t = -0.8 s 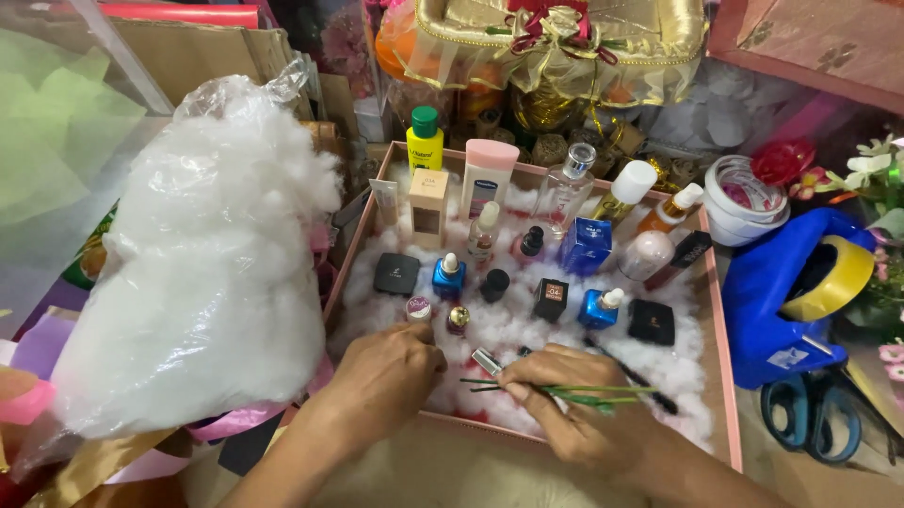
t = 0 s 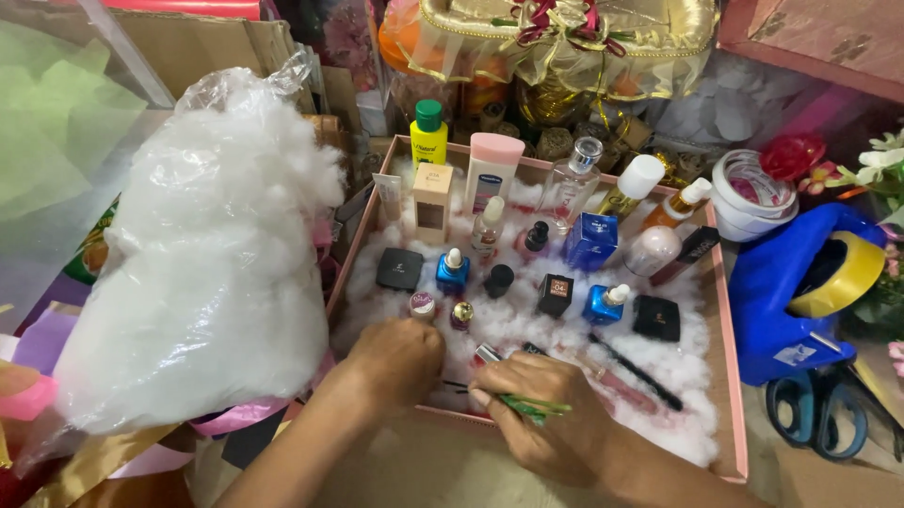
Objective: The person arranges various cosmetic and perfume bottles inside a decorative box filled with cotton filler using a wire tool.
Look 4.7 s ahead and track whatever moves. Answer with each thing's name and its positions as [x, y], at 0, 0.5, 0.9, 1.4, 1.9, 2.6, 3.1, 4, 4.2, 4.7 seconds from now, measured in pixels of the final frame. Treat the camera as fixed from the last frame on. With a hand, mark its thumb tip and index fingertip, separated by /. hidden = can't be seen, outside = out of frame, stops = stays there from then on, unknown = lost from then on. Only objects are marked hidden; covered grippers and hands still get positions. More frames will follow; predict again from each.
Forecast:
bunch of green floral wires: [517, 402] [572, 387] [513, 399] [580, 442] [602, 433] [574, 462] [647, 468] [667, 430] [705, 426] [658, 431]
left hand: [426, 367]/[419, 362] [411, 364]/[411, 361] [403, 368]/[407, 363] [394, 381]/[405, 335] [476, 390]/[483, 388] [501, 418]/[471, 412] [534, 468]/[525, 433] [559, 486]/[523, 414] [532, 481]/[525, 407] [451, 369]/[451, 359]
right hand: [484, 394]/[481, 401] [519, 378]/[511, 377] [487, 394]/[480, 397] [520, 423]/[512, 422] [558, 422]/[547, 415] [558, 460]/[551, 442] [600, 456]/[591, 449] [630, 422]/[619, 415] [652, 419]/[640, 410] [616, 422]/[605, 415]

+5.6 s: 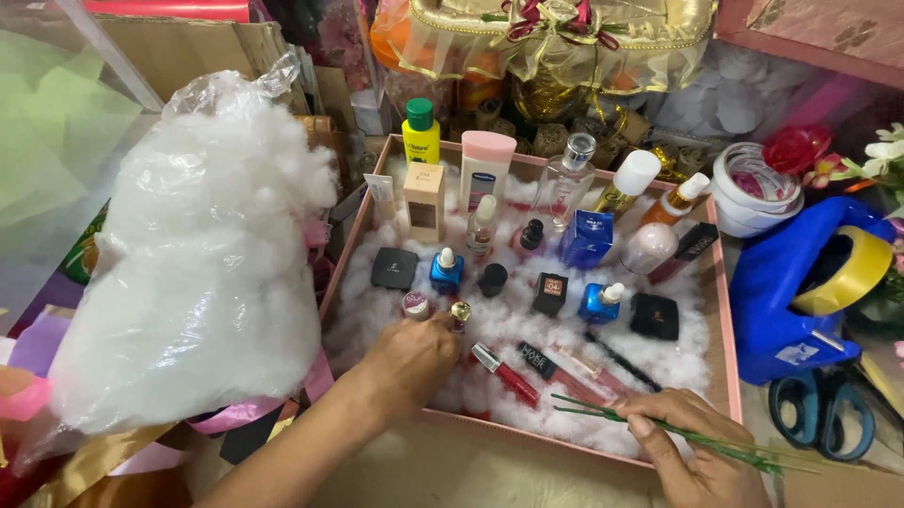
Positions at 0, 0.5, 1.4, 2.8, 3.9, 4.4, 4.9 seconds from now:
bunch of green floral wires: [672, 432] [672, 434] [673, 436] [607, 382] [529, 492] [473, 480] [463, 483]
left hand: [435, 353]/[438, 355] [460, 352]/[456, 343] [485, 387]/[472, 384] [410, 371]/[412, 333] [484, 385]/[421, 360] [488, 380]/[443, 362] [496, 382]/[461, 316]
right hand: [637, 426]/[624, 417] [633, 427]/[618, 418] [636, 430]/[621, 421] [558, 367]/[546, 351] [572, 504]/[559, 497] [501, 506]/[486, 489] [492, 502]/[479, 495]

